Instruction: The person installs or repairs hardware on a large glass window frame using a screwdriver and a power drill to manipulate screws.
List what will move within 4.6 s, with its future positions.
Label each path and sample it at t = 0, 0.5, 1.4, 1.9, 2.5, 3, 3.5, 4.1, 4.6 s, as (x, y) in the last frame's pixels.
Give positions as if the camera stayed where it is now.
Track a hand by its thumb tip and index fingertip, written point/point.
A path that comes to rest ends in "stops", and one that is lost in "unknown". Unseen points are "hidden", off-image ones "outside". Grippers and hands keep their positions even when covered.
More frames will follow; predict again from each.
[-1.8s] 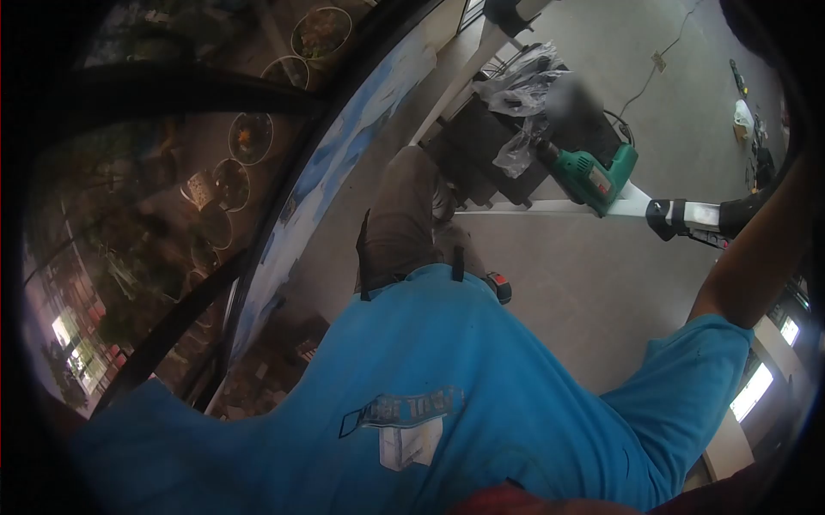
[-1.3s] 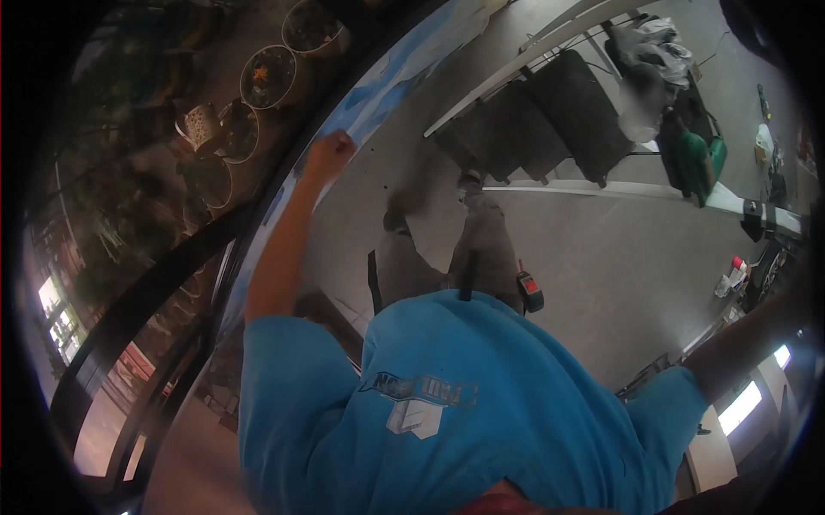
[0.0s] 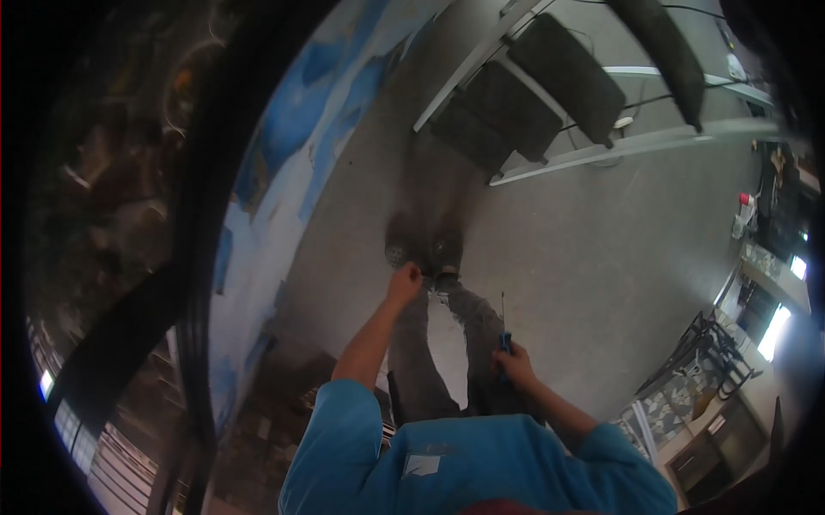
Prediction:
small screw: (419, 273) (363, 228) hidden hidden hidden hidden hidden hidden hidden
left hand: (419, 275)/(415, 271) (358, 239)/(353, 220) unknown

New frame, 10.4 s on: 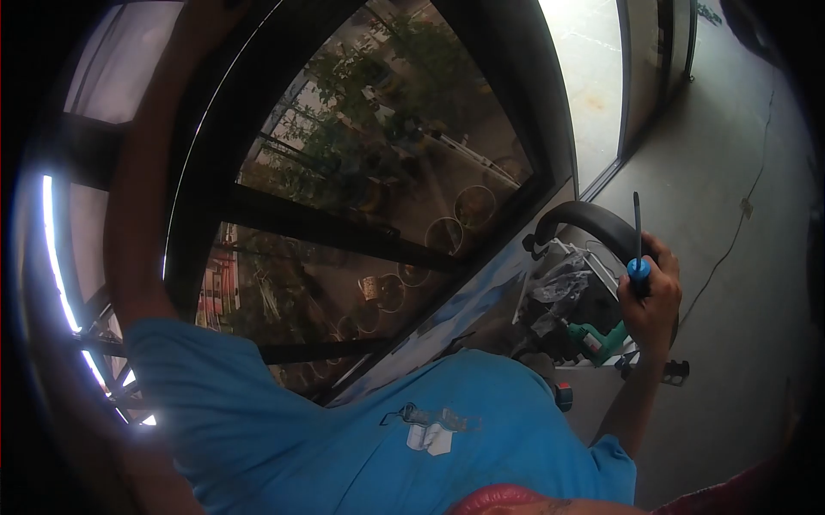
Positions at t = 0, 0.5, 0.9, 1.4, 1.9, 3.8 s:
blue-handled screwdriver: (638, 265) (653, 240) outside (283, 12) outside (592, 263)
left hand: (242, 6)/outside outside outside outside outside (173, 206)/(174, 230)
right hand: (627, 280)/(637, 274) (632, 238)/(631, 229) outside outside outside (571, 272)/(599, 247)

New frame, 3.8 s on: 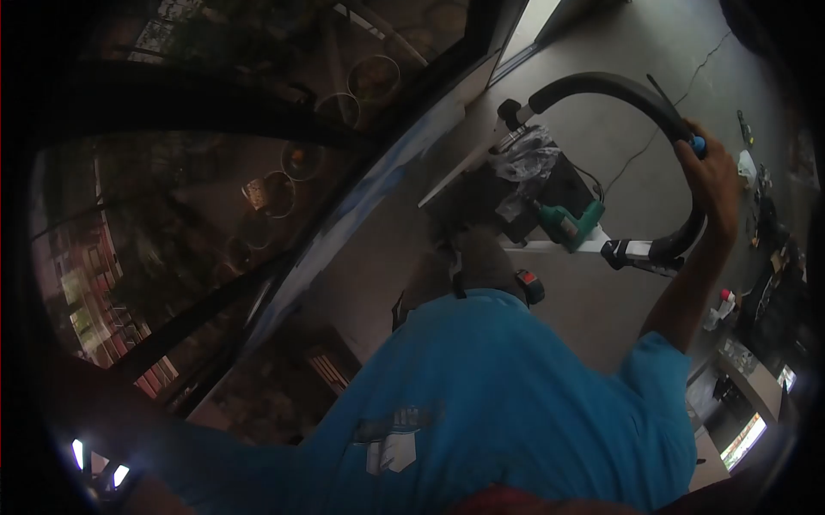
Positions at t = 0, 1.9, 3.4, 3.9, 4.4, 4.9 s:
blue-handled screwdriver: (693, 139) hidden hidden (705, 131) (695, 116) hidden
white stepladder with black steps: (541, 200) (541, 200) (533, 196) (528, 194) stops
right hand: (681, 143)/(688, 123) (697, 187)/(709, 163) (687, 172)/(688, 147) (687, 149)/(690, 127) (684, 142)/(691, 114) (688, 129)/(707, 110)

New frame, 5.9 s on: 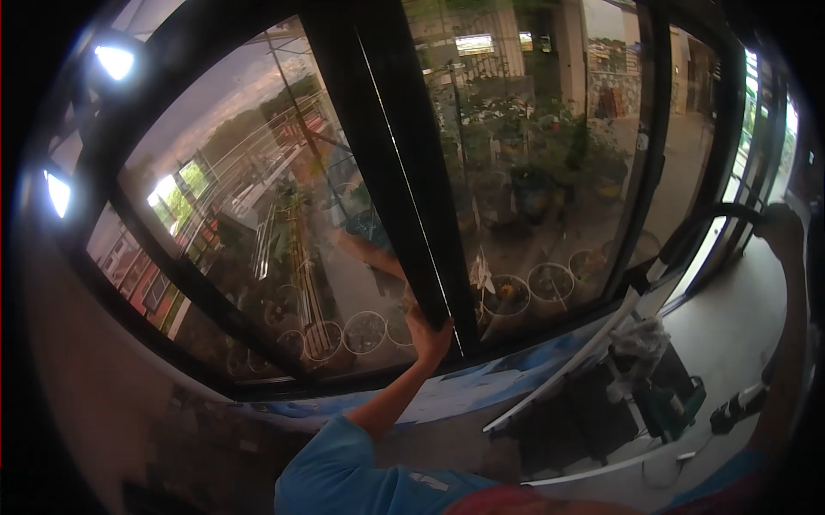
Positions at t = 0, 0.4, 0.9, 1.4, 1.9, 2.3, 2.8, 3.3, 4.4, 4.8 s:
left hand: (447, 321)/(421, 304) (465, 317)/(421, 305) (468, 311)/(421, 315) (462, 322)/(420, 314) (450, 398)/(432, 399) (486, 342)/(472, 337) (659, 179)/(652, 165) outside outside outside
right hand: (760, 228)/(767, 214) (762, 232)/(765, 223) (758, 227)/(763, 214) (755, 226)/(760, 215) (754, 227)/(763, 217) (756, 223)/(764, 216) (760, 212)/(766, 201) (756, 220)/(763, 209) (756, 209)/(763, 206) (755, 206)/(762, 201)

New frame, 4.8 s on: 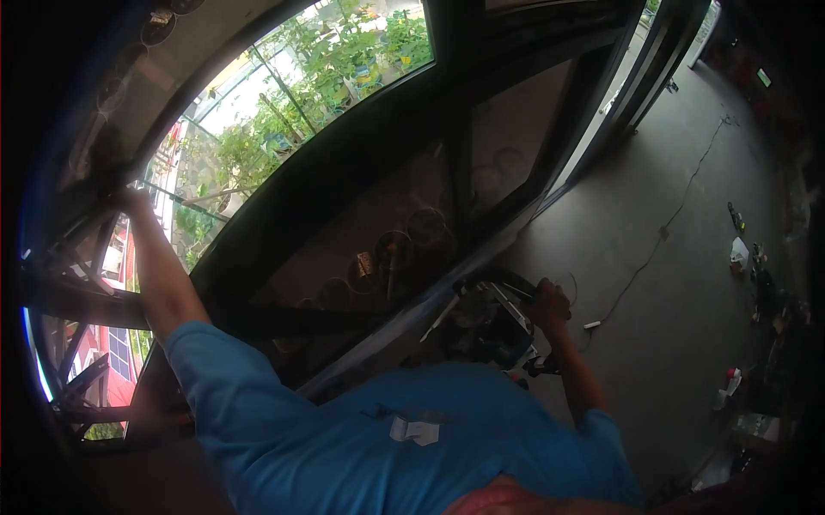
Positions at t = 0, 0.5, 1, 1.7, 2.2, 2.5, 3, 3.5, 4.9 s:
black-framed awning window sash: (148, 71) (171, 71) (167, 77) (199, 46) (198, 45) (203, 70) (172, 157) (172, 157) hidden
left hand: (112, 179)/(109, 175) (110, 189)/(99, 196) (107, 189)/(106, 179) (121, 188)/(119, 183) (125, 185)/(123, 178) (122, 213)/(124, 206) (90, 382)/(79, 367) (85, 293)/(89, 267) (128, 294)/(121, 293)
right hand: (528, 299)/(541, 290) (524, 304)/(539, 291) (525, 304)/(541, 292) (524, 304)/(541, 291) (525, 303)/(542, 292) (522, 310)/(540, 295) stops

